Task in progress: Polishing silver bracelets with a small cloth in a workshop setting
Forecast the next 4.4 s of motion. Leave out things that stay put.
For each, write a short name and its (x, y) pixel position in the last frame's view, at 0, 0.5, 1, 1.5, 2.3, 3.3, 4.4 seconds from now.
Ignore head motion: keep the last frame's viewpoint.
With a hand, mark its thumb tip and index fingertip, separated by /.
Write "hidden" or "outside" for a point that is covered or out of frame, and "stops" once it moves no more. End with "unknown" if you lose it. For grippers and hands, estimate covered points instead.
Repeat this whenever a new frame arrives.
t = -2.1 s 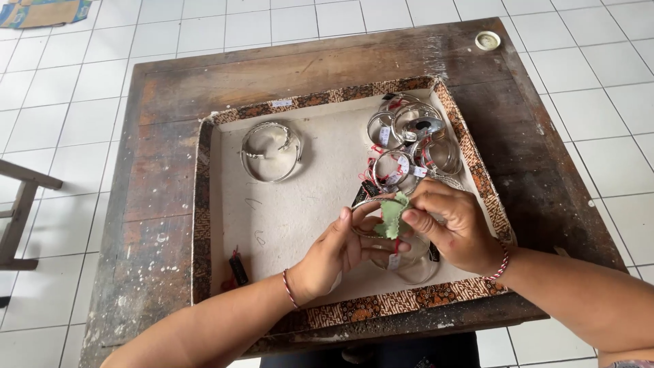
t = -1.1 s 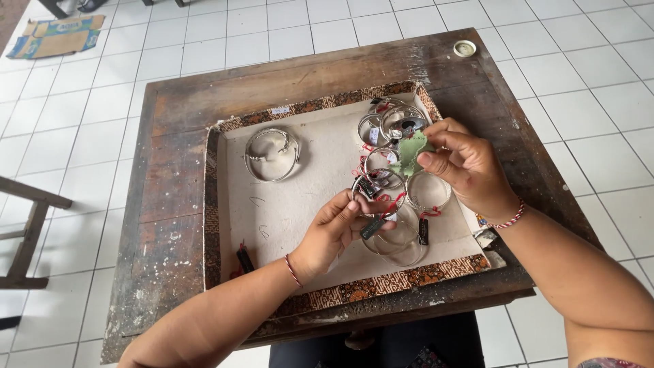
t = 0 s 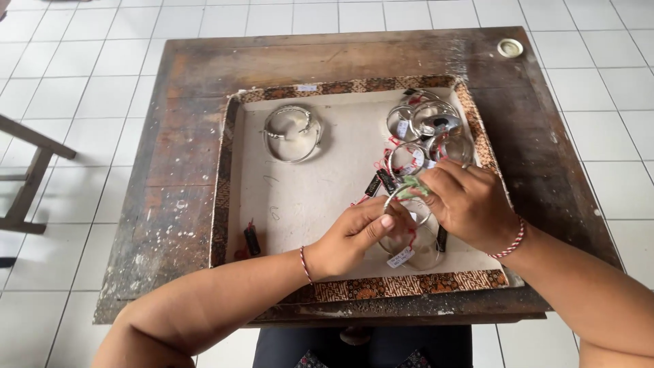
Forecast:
small green polishing cloth: (412, 187) (411, 197) (420, 194) (430, 177) (411, 178) (422, 169) (397, 178)
left hand: (390, 215)/(401, 237) (392, 218)/(400, 246) (380, 200)/(388, 228) (378, 200)/(385, 228) (376, 197)/(383, 224) stops
right hand: (413, 192)/(421, 181) (410, 193)/(422, 185) (409, 185)/(422, 187) (427, 153)/(412, 169) (425, 158)/(420, 142) (434, 153)/(438, 142) (416, 187)/(415, 186)

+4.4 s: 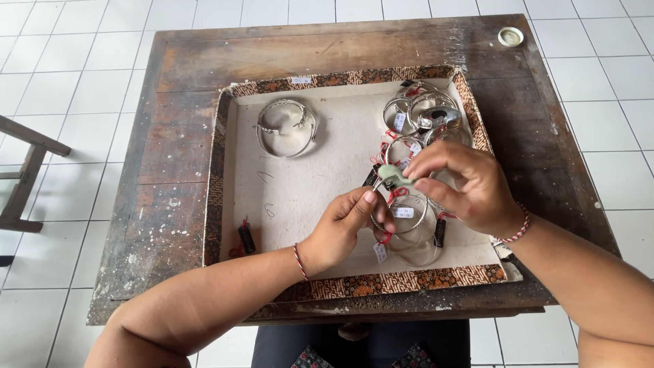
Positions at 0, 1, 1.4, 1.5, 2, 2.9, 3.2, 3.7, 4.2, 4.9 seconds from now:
small green polishing cloth: (394, 175) (414, 209) (421, 230) (437, 229) (433, 231) (428, 186) (444, 204) (502, 134) (473, 146) (443, 179)
silver bracelet with tag: (399, 204) (398, 203) (400, 219) (405, 219) (406, 219) (410, 172) (422, 190) (469, 120) (446, 134) (411, 163)
shallow tray with batik-patterned rim: (353, 177) (353, 177) (353, 177) (353, 177) (353, 177) (353, 177) (353, 177) (353, 179) (345, 180) (349, 203)
left hand: (374, 193)/(384, 219) (382, 209)/(385, 235) (394, 224)/(396, 229) (395, 227)/(398, 229) (391, 229)/(399, 228) (395, 163)/(385, 191) (409, 197)/(421, 193) (401, 87)/(392, 38) (387, 103)/(382, 80) (368, 153)/(383, 152)
right hand: (414, 183)/(414, 183) (416, 195)/(419, 209) (417, 219)/(424, 236) (427, 220)/(433, 233) (429, 221)/(432, 237) (427, 174)/(414, 185) (443, 194)/(433, 199) (520, 110)/(516, 110) (480, 111)/(476, 135) (447, 147)/(437, 172)

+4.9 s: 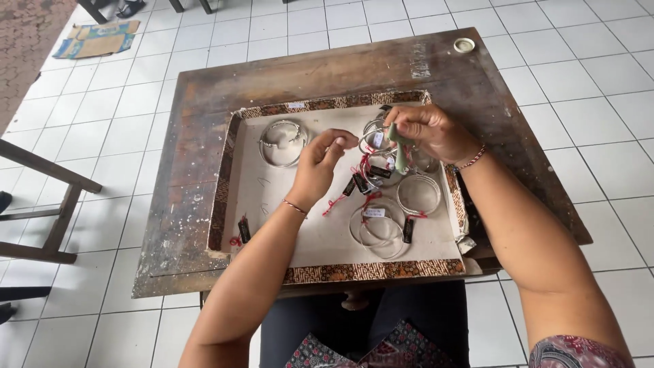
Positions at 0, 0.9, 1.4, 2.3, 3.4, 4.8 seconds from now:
small green polishing cloth: (398, 148) (368, 163) (376, 165) (384, 161) (374, 170) (375, 168)
silver bracelet with tag: (376, 142) (367, 155) (367, 156) stops
left hand: (344, 140)/(356, 138) (362, 154)/(358, 175) (354, 155)/(349, 177) (352, 149)/(347, 177) (363, 155)/(355, 181) (360, 155)/(353, 184)
right hand: (396, 124)/(393, 144) (372, 156)/(379, 165) (372, 155)/(378, 172) (381, 151)/(394, 166) (372, 162)/(384, 174) (373, 157)/(387, 173)

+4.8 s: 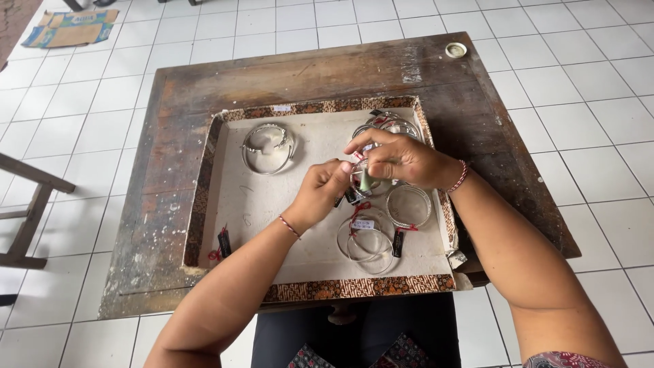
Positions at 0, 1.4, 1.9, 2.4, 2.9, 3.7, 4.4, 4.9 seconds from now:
left hand: (349, 165)/(342, 195) (346, 164)/(338, 193) (340, 157)/(334, 184) (346, 161)/(338, 193) (361, 164)/(354, 194) (354, 165)/(345, 194) (342, 158)/(341, 187) (342, 159)/(338, 191)
right hand: (364, 168)/(378, 185) (372, 166)/(378, 178) (362, 179)/(368, 188) (369, 171)/(378, 186) (360, 176)/(374, 185) (369, 170)/(377, 178) (374, 161)/(373, 166) (372, 162)/(374, 170)

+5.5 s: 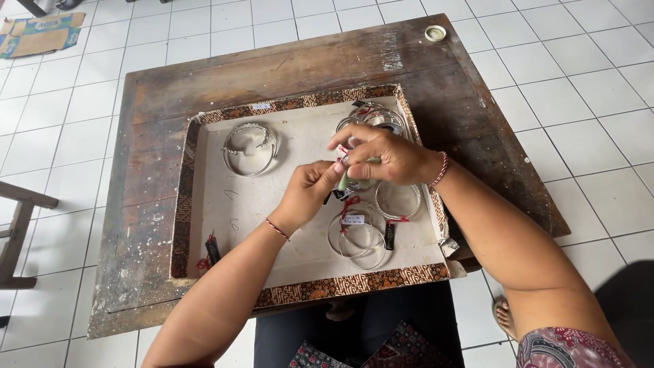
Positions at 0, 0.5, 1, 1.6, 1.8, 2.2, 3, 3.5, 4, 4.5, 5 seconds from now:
small green polishing cloth: (343, 181) (348, 173) (369, 169) (360, 169) (352, 179) (347, 183) (350, 157) (359, 165) (358, 169) (359, 162) (354, 150)
left hand: (343, 164)/(330, 192) (338, 161)/(329, 194) (330, 157)/(325, 192) (333, 160)/(326, 194) (343, 166)/(331, 196) (345, 166)/(331, 196) (321, 151)/(321, 184) (334, 155)/(328, 188) (338, 163)/(330, 194) (333, 160)/(330, 191) (335, 159)/(344, 168)
right hand: (345, 173)/(356, 180) (350, 164)/(364, 177) (358, 156)/(367, 171) (360, 157)/(364, 172) (352, 170)/(364, 183) (348, 173)/(354, 182) (352, 145)/(358, 161) (357, 151)/(366, 169) (356, 157)/(366, 173) (363, 152)/(361, 163) (353, 139)/(358, 145)

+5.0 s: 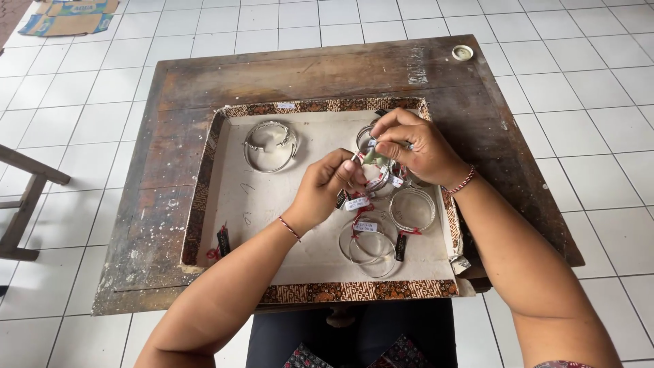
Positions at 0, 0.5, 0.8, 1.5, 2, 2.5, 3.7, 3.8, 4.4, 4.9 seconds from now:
small green polishing cloth: (375, 156) (366, 161) (385, 152) (370, 155) (358, 157) (362, 150) (370, 191) (367, 188) (365, 151) (362, 153)
left hand: (355, 164)/(363, 173) (365, 173)/(365, 185) (366, 177)/(365, 185) (371, 191)/(368, 193) (362, 171)/(361, 189) (370, 186)/(364, 200) (355, 179)/(352, 194) (351, 173)/(350, 194) (362, 173)/(365, 159) (382, 202)/(360, 134)
right hand: (376, 145)/(379, 152) (365, 162)/(365, 159) (367, 152)/(370, 150) (359, 162)/(364, 166) (363, 162)/(363, 159) (361, 153)/(367, 149) (354, 176)/(360, 177) (354, 171)/(360, 170) (367, 160)/(378, 156) (359, 159)/(379, 156)

